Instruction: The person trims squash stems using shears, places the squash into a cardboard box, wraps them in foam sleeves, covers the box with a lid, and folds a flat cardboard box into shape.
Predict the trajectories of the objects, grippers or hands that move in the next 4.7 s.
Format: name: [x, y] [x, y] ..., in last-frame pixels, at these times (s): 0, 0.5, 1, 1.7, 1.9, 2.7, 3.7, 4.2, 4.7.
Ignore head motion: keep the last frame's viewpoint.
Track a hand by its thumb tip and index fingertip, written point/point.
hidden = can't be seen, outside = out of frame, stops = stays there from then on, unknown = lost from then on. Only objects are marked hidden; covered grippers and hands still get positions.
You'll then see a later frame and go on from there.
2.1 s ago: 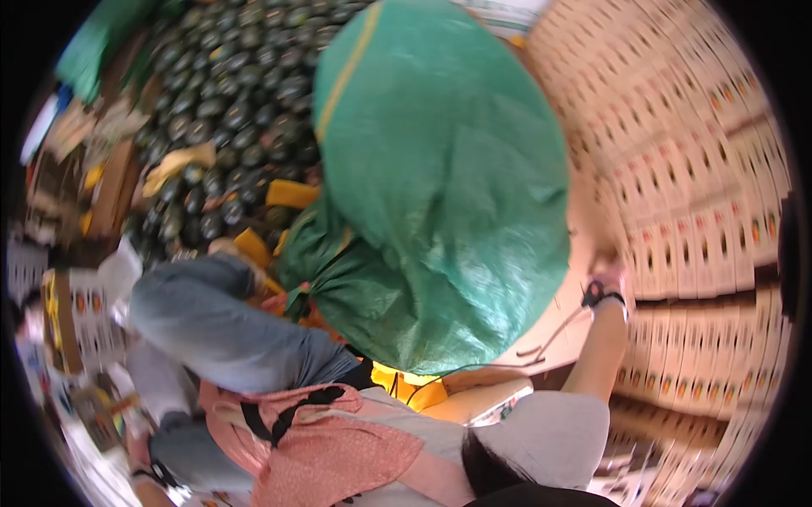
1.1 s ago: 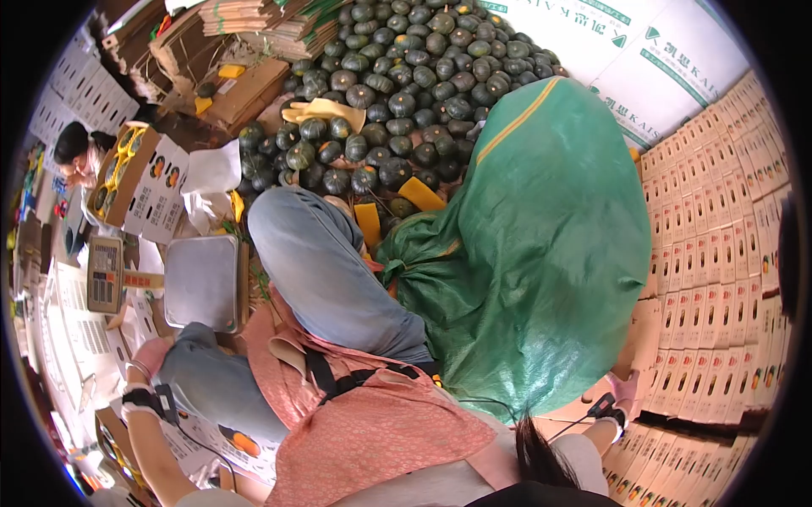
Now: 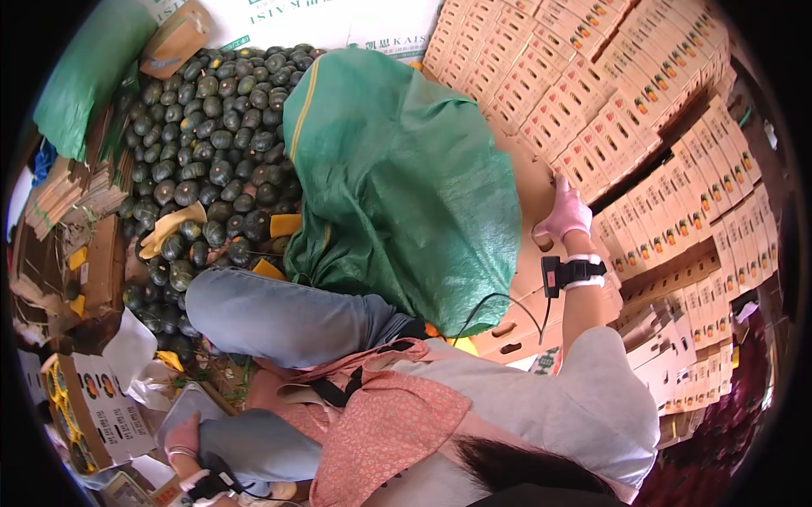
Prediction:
stack of flat cardboard box blanks: [539, 247] [533, 202] [532, 222] [482, 227] [510, 232] [446, 194] [152, 396] [193, 425] [188, 449]
left hand: [194, 419]/[194, 420] [191, 415]/[195, 407] [189, 396]/[172, 381] [520, 251]/[535, 252] [518, 214]/[535, 196] [414, 175]/[406, 130] [278, 443]/[230, 423] [265, 495]/[254, 488] [380, 475]/[371, 466]
right hand: [543, 230]/[563, 175] [571, 195]/[591, 143] [561, 193]/[559, 143] [523, 265]/[513, 272] [571, 298]/[562, 298] [507, 253]/[512, 238] unknown

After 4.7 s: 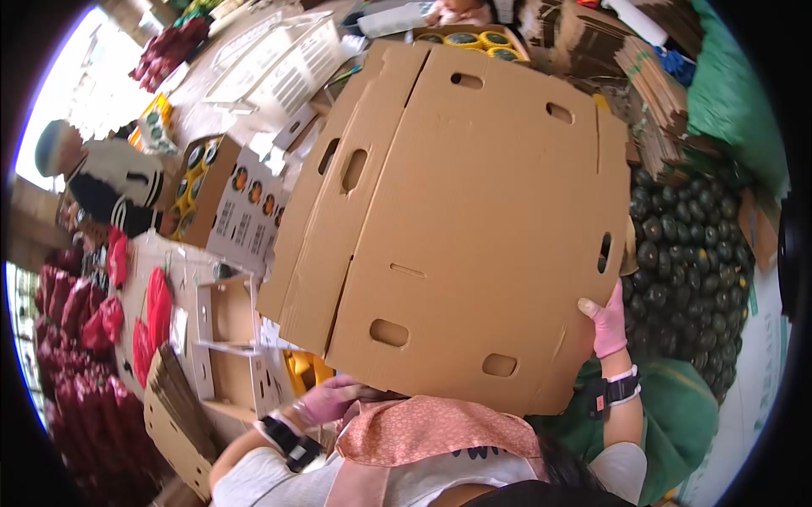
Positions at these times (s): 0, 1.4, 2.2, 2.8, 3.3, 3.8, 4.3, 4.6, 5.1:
stack of flat cardboard box blanks: [457, 228] [408, 165] [405, 169] [406, 173] [396, 119] stops
brown foldable cardboard box: hidden hidden hidden hidden [385, 135] [371, 180] [383, 192] [379, 167] [417, 214]
left hand: [353, 385]/[364, 380] [300, 203]/[275, 189] [287, 211]/[288, 208] [273, 214]/[277, 213] [206, 203]/[206, 188] [289, 210]/[268, 230] [299, 282]/[292, 256] [370, 266]/[357, 236] [375, 340]/[385, 325]
right hand: [583, 302]/[601, 265] [491, 150]/[512, 132] [509, 144]/[525, 144] [523, 149]/[525, 140] [575, 103]/[562, 86] [550, 198]/[563, 208] [518, 270]/[525, 264] [470, 229]/[505, 174] [496, 317]/[482, 304]

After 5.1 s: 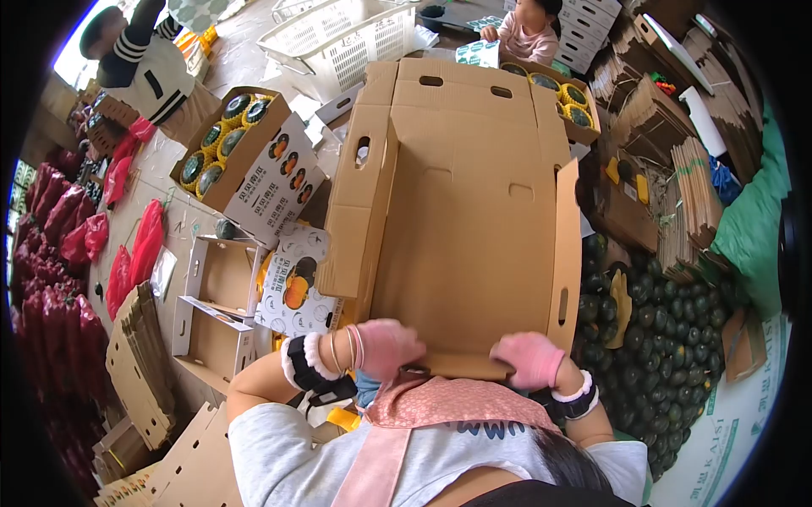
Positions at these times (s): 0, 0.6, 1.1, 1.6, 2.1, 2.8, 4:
stack of flat cardboard box blanks: [457, 101] [457, 101] [457, 101] [457, 101] [457, 101] [511, 219] hidden
brown foldable cardboard box: [469, 260] [467, 286] [459, 310] [442, 338] [470, 309] [672, 327] [613, 501]
left hand: [398, 370]/[409, 356] [395, 209]/[399, 188] [407, 244]/[402, 212] [403, 276]/[430, 231] [413, 230]/[418, 213] [392, 259]/[407, 231] [271, 238]/[276, 216]
right hand: [509, 374]/[500, 358] [566, 249]/[562, 233] [591, 252]/[586, 240] [558, 281]/[553, 228] [517, 236]/[522, 232] [630, 375]/[633, 372] [631, 280]/[624, 282]

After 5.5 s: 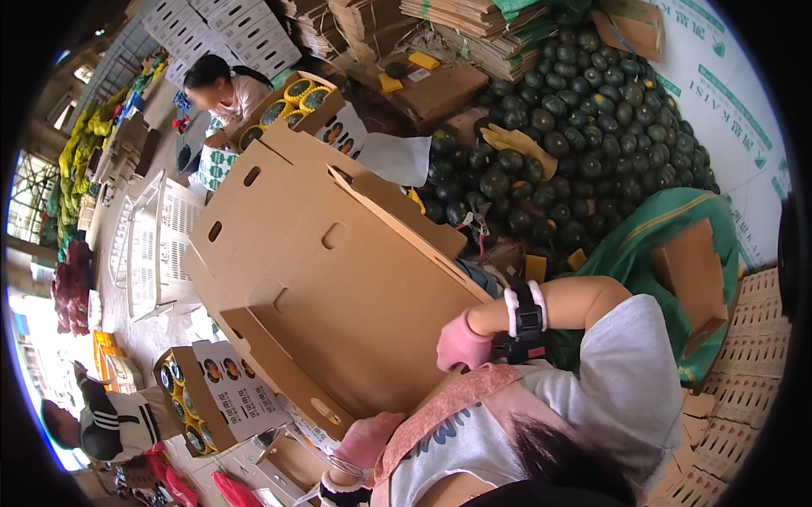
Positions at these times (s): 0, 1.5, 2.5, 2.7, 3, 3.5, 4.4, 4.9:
stack of flat cardboard box blanks: [260, 203] [260, 203] [260, 203] [304, 234] [302, 246] [291, 258] [183, 250] [183, 250]
brown foldable cardboard box: [362, 311] [389, 315] [399, 297] [448, 167] [468, 103] [418, 95] stops
flat cardboard box blank: hidden hidden hidden hidden hidden hidden [265, 323] [166, 305]
left hand: [405, 439]/[401, 420] [288, 362]/[269, 355] [280, 321]/[259, 300] [314, 369]/[279, 356] [320, 372]/[281, 381] [299, 378]/[287, 381] [232, 424]/[213, 410] [132, 412]/[135, 393]
right hand: [472, 365]/[459, 362] [402, 204]/[389, 197] [473, 243]/[478, 237] [541, 188]/[534, 182] [510, 132]/[509, 130] [387, 224]/[399, 196] [414, 166]/[407, 154] [379, 22]/[356, 41]

